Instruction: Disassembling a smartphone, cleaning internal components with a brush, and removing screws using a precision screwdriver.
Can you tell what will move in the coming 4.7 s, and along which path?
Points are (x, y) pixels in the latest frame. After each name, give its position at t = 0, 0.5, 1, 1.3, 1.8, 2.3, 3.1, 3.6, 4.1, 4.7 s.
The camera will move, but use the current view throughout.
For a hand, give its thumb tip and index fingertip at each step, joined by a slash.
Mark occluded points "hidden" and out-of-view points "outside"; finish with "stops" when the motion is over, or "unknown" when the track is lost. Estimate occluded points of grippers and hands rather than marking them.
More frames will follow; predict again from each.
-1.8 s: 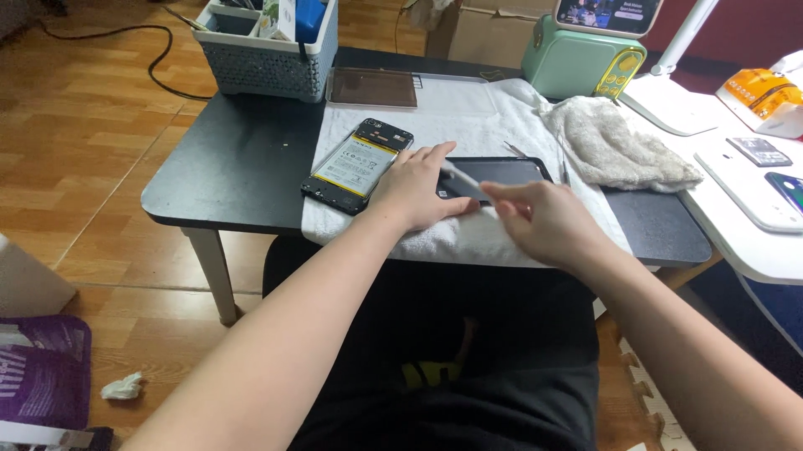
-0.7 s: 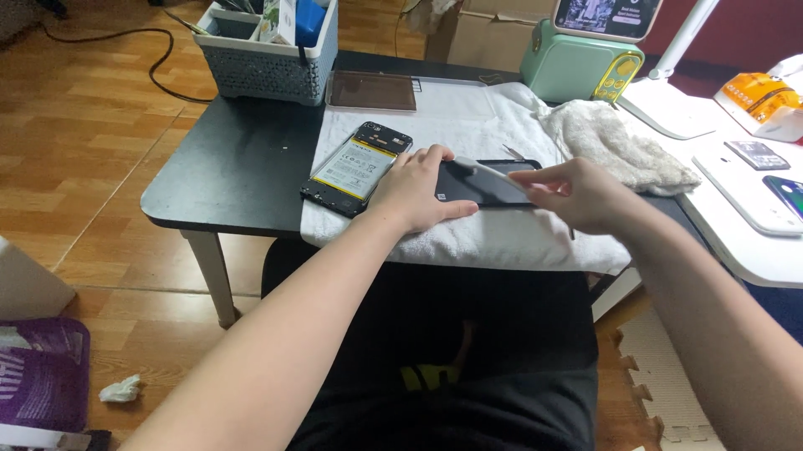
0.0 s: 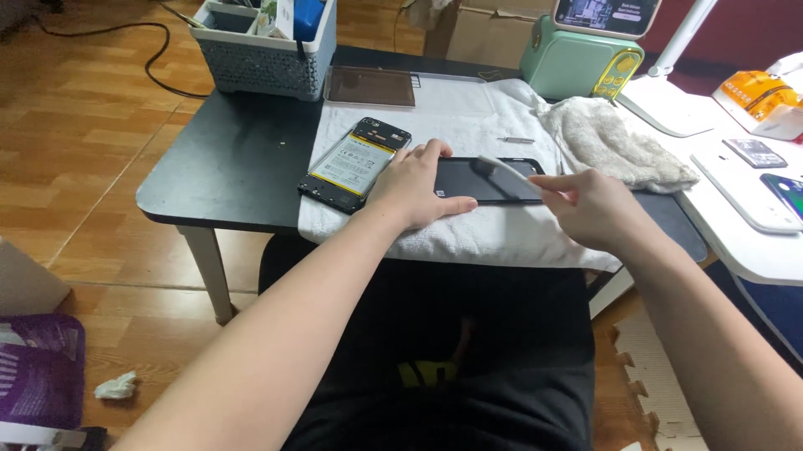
white and pink toothbrush: (532, 185) (521, 195) (502, 201) (521, 205) (523, 206) (510, 214) (515, 219) (514, 220) (540, 219) (549, 210)
right hand: (541, 198)/(529, 183) (533, 208)/(516, 190) (517, 219)/(502, 201) (540, 217)/(526, 198) (539, 227)/(525, 209) (526, 240)/(511, 221) (533, 239)/(512, 222) (534, 244)/(523, 228) (557, 241)/(538, 221) (568, 228)/(548, 213)

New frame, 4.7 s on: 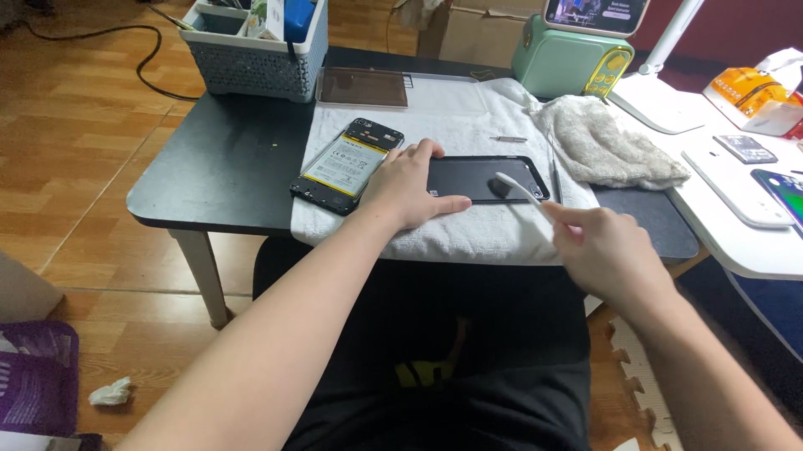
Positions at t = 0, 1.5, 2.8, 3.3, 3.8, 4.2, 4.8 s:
white and pink toothbrush: (542, 208) (505, 200) (544, 187) (543, 187) (524, 189) (536, 193) (545, 205)
right hand: (561, 225)/(542, 211) (526, 219)/(513, 203) (545, 197)/(532, 183) (556, 204)/(536, 185) (535, 213)/(518, 195) (547, 218)/(533, 198) (565, 224)/(541, 208)

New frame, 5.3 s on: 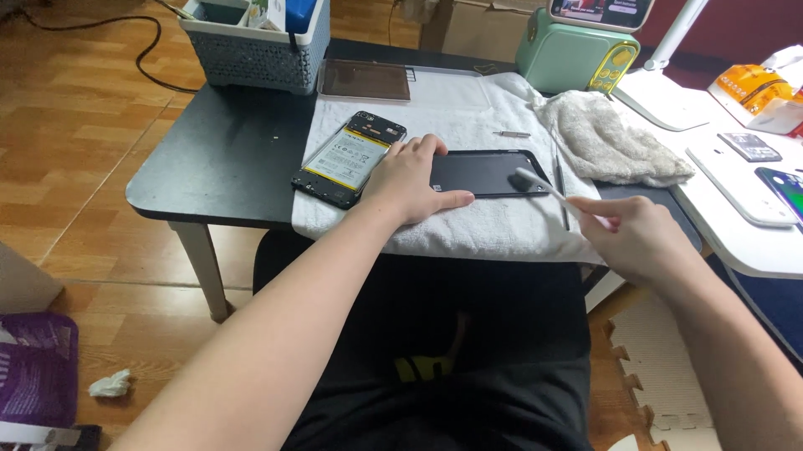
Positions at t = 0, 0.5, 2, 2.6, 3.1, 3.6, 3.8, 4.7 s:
white and pink toothbrush: (568, 202) (560, 199) (564, 191) (546, 172) (585, 187) (571, 181) (521, 194) hidden
right hand: (583, 215)/(566, 205) (575, 215)/(558, 203) (570, 202)/(558, 183) (562, 187)/(544, 175) (596, 198)/(586, 187) (577, 193)/(563, 184) (533, 212)/(520, 192) (732, 126)/(767, 141)

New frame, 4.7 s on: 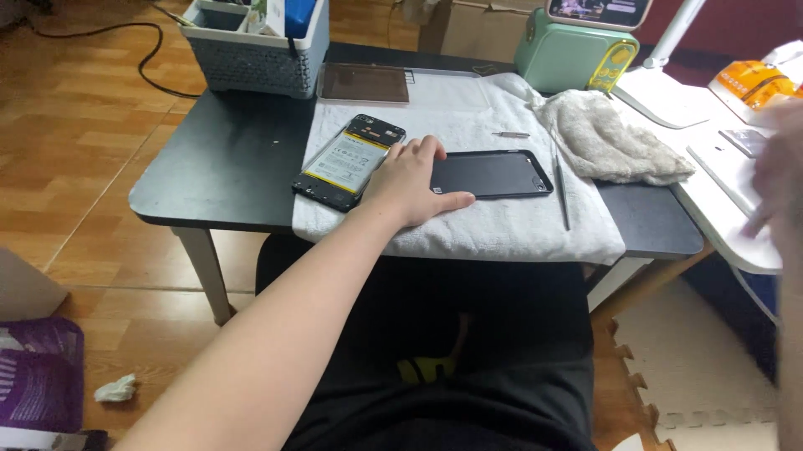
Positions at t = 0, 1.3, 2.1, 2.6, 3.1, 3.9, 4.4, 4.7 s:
black phone back cover: (487, 174) (337, 74) (219, 141) (207, 136) (210, 133) (211, 131) (205, 136) (205, 136)
left hand: (473, 199)/(443, 163) (347, 105)/(275, 91) (245, 162)/(166, 146) (237, 153)/(167, 146) (239, 149)/(172, 145) (240, 148)/(168, 138) (292, 118)/(189, 66) (387, 177)/(339, 136)
right hand: (731, 125)/(766, 140) (442, 173)/(421, 172) (399, 185)/(383, 193) (400, 185)/(383, 194) (401, 186)/(383, 194) (400, 186)/(383, 194) (400, 184)/(383, 192) (418, 176)/(399, 171)

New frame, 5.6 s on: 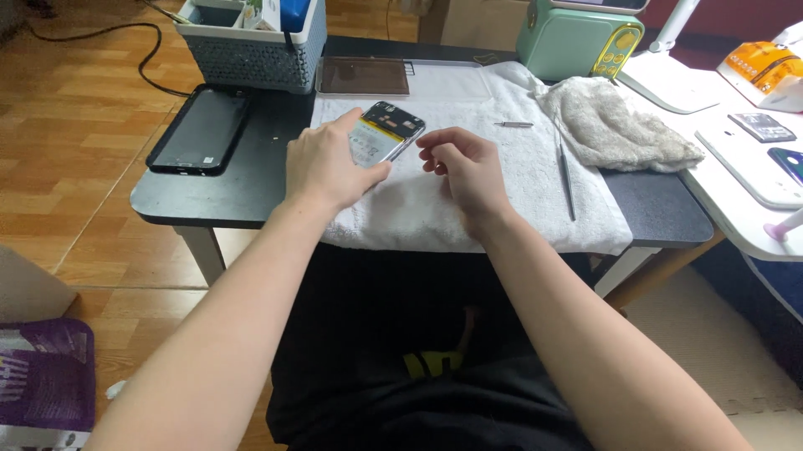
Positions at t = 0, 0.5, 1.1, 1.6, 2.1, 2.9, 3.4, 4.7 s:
opened smartphone with exposed battery: (369, 145) (403, 154) (407, 161) stops
small metal precision screwdriver: (513, 124) (513, 124) (513, 124) (513, 124) (511, 128) (475, 110) (446, 123) (486, 125)
left hand: (392, 166)/(358, 115) (412, 186)/(422, 125) (440, 157)/(424, 135) (459, 182)/(428, 136) (454, 183)/(431, 137) (458, 178)/(431, 134) (454, 171)/(434, 145) (454, 167)/(440, 149)
right hand: (438, 154)/(417, 142) (478, 145)/(468, 131) (459, 150)/(444, 138) (525, 130)/(517, 103) (526, 132)/(527, 131) (477, 116)/(468, 109) (445, 112)/(443, 127) (491, 107)/(486, 127)

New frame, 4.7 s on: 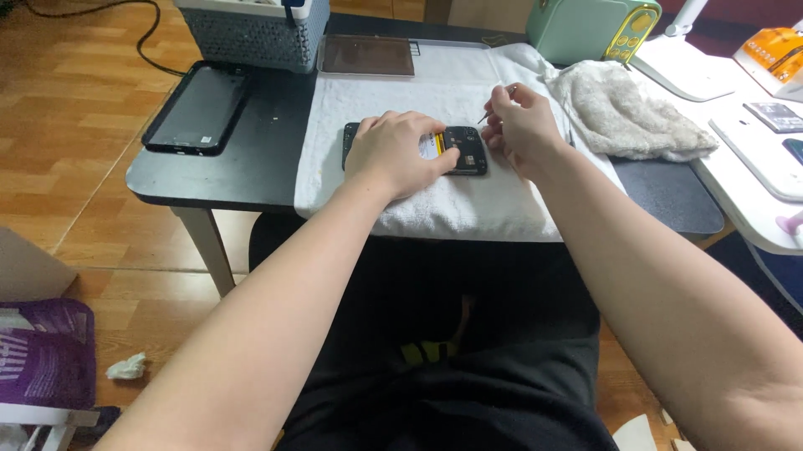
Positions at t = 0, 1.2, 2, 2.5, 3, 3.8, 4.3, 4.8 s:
small metal precision screwdriver: (494, 106) (482, 115) (479, 114) stops
left hand: (459, 151)/(444, 133) (442, 144)/(441, 135) stops
right hand: (499, 90)/(493, 110) (475, 101)/(487, 124) (477, 107)/(484, 120) (477, 117)/(484, 127) (457, 94)/(498, 122) (471, 113)/(477, 107) (475, 116)/(469, 92) (471, 113)/(467, 88)

